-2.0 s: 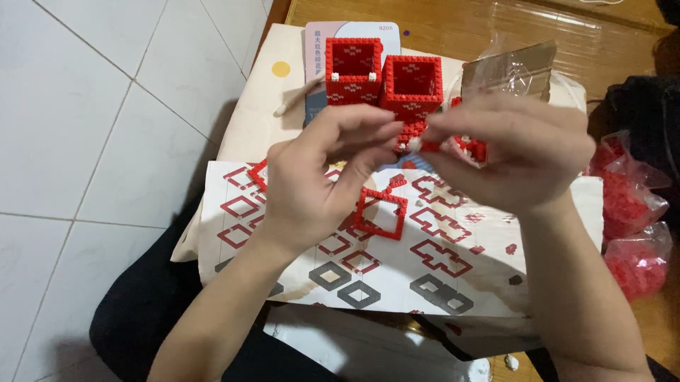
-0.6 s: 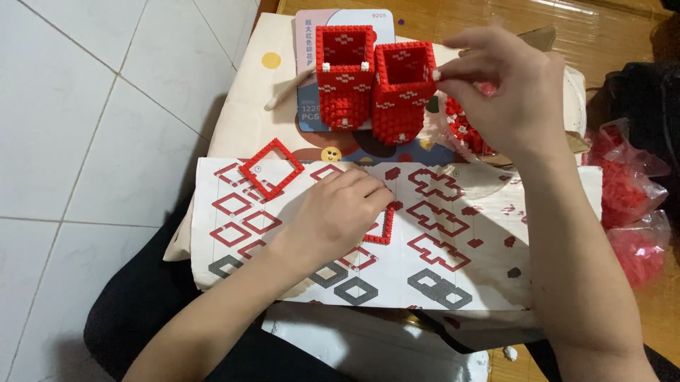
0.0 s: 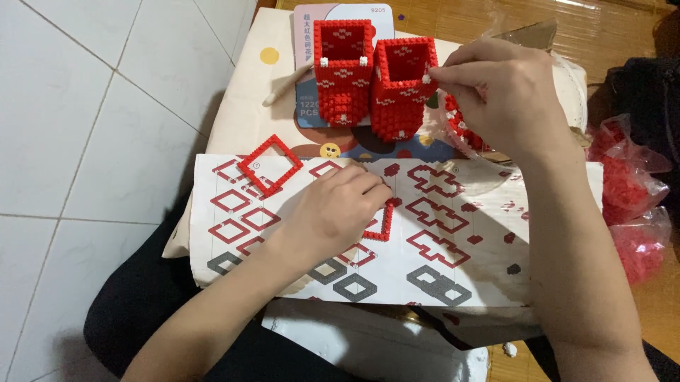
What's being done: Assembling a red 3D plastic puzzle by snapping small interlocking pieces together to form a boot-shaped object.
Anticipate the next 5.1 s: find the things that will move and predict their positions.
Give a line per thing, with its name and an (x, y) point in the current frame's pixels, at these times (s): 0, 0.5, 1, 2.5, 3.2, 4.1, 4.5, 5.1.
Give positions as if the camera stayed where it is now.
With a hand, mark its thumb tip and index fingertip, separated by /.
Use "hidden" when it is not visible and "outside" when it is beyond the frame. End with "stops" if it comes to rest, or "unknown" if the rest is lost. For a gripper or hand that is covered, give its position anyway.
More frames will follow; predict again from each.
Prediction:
small red and white brick strip: (428, 77) (426, 76) (424, 80) (422, 172) (428, 193) (435, 80) (417, 76) (421, 78)
left hand: (366, 201)/(386, 195) (370, 200)/(386, 193) (377, 179)/(394, 173) (378, 178)/(385, 163) (403, 207)/(405, 187) (394, 89)/(412, 82) (381, 75)/(405, 71) (399, 87)/(411, 69)
right hand: (449, 74)/(433, 71) (442, 73)/(433, 73) (435, 76)/(431, 80) (423, 167)/(441, 154) (439, 197)/(447, 176) (444, 78)/(458, 86) (422, 75)/(429, 75) (426, 78)/(432, 73)

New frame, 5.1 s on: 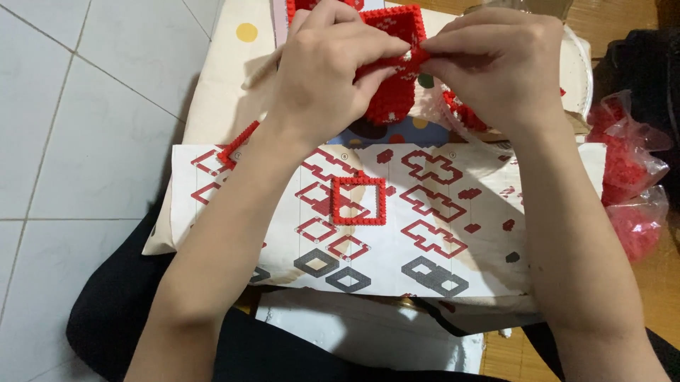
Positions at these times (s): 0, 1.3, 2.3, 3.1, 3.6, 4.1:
left hand: (389, 65)/(401, 44) (370, 80)/(376, 62) (368, 81)/(369, 45) (360, 56)/(390, 35) (383, 53)/(403, 54) (395, 53)/(412, 45)
right hand: (419, 53)/(425, 48) (423, 48)/(424, 53) (419, 50)/(420, 50) (422, 52)/(421, 51) (425, 56)/(422, 48) (452, 33)/(450, 36)

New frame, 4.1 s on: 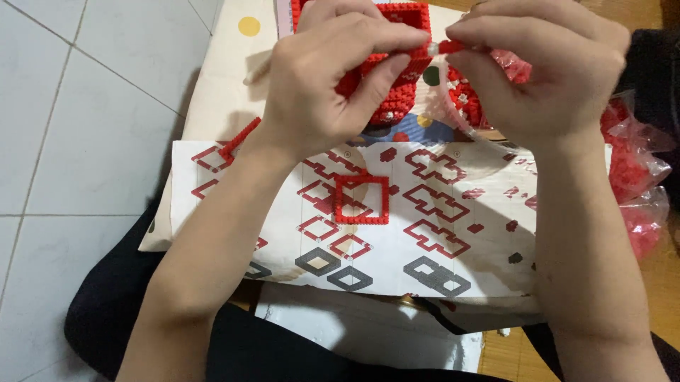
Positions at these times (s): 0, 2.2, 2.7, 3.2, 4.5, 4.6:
small red and white brick strip: (433, 49) hidden hidden outside (398, 49) (397, 50)
left hand: (402, 51)/(419, 43) (456, 81)/(500, 84) (486, 70)/(488, 85) (473, 97)/(493, 98) (377, 54)/(367, 40) (378, 55)/(368, 47)

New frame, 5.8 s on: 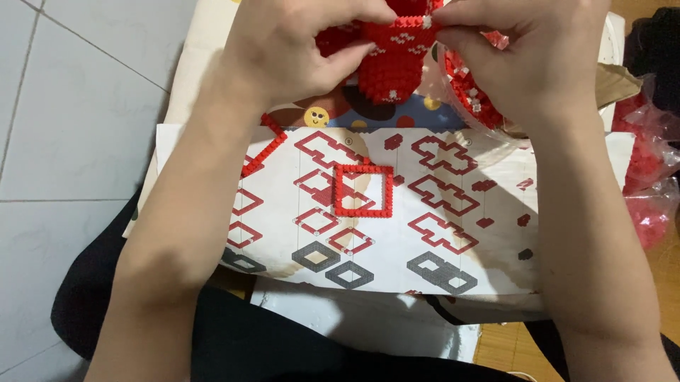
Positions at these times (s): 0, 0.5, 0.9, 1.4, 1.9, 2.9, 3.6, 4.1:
small red and white brick strip: (414, 21) (414, 20) (415, 24) (442, 6) (459, 60) (471, 118) (468, 94) (447, 44)
left hand: (369, 42)/(382, 13) (369, 44)/(383, 8) (385, 31)/(394, 18) (411, 17)/outside (443, 61)/(454, 24) (421, 80)/(441, 71) (447, 77)/(458, 54) (443, 39)/(443, 31)
right hand: (443, 18)/(440, 14) (440, 19)/(444, 12) (430, 20)/(435, 17) outside (460, 53)/(491, 34) (486, 104)/(498, 100) (461, 91)/(497, 77) (453, 12)/(471, 32)

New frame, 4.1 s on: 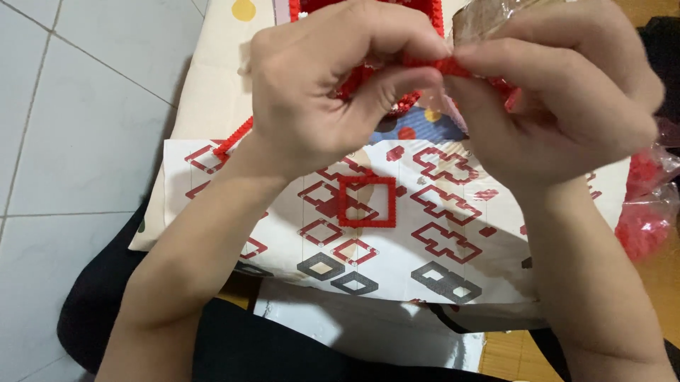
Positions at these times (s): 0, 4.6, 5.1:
red brick boot with white flower pattern: (409, 42) (399, 67) (400, 66)
small red and white brick strip: (444, 67) (413, 32) (413, 30)
right hand: (450, 35)/(467, 54) (449, 30)/(440, 33) unknown

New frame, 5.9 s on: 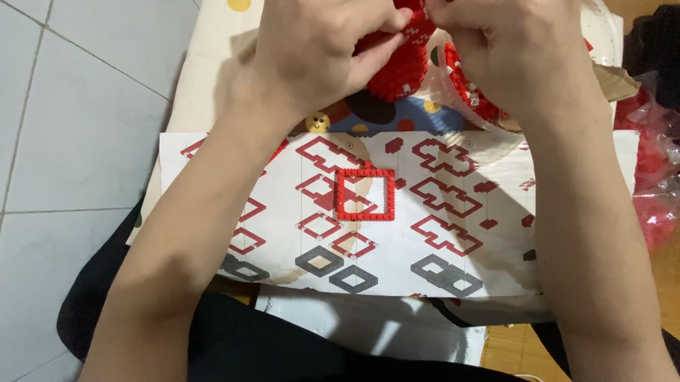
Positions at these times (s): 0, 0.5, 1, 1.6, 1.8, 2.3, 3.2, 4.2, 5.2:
red brick boot with white flower pattern: (402, 51) (402, 42) (405, 18) (408, 51) (425, 35) (437, 52) (452, 68) (453, 82) (452, 74)
small red and white brick strip: (416, 15) (424, 9) (418, 9) outside outside (419, 49) (420, 52) (387, 95) outside
left hand: (398, 26)/(392, 27) (403, 25)/(377, 30) (392, 44)/outside outside outside (393, 32)/(394, 39) (413, 35)/(416, 44) (403, 113)/(380, 83) (334, 55)/(343, 31)
right hand: (474, 4)/(464, 39) (448, 18)/(440, 25) (451, 33)/outside (401, 96)/outside (459, 174)/outside (408, 47)/outside (402, 54)/(462, 41) (375, 102)/(435, 45) (469, 100)/outside

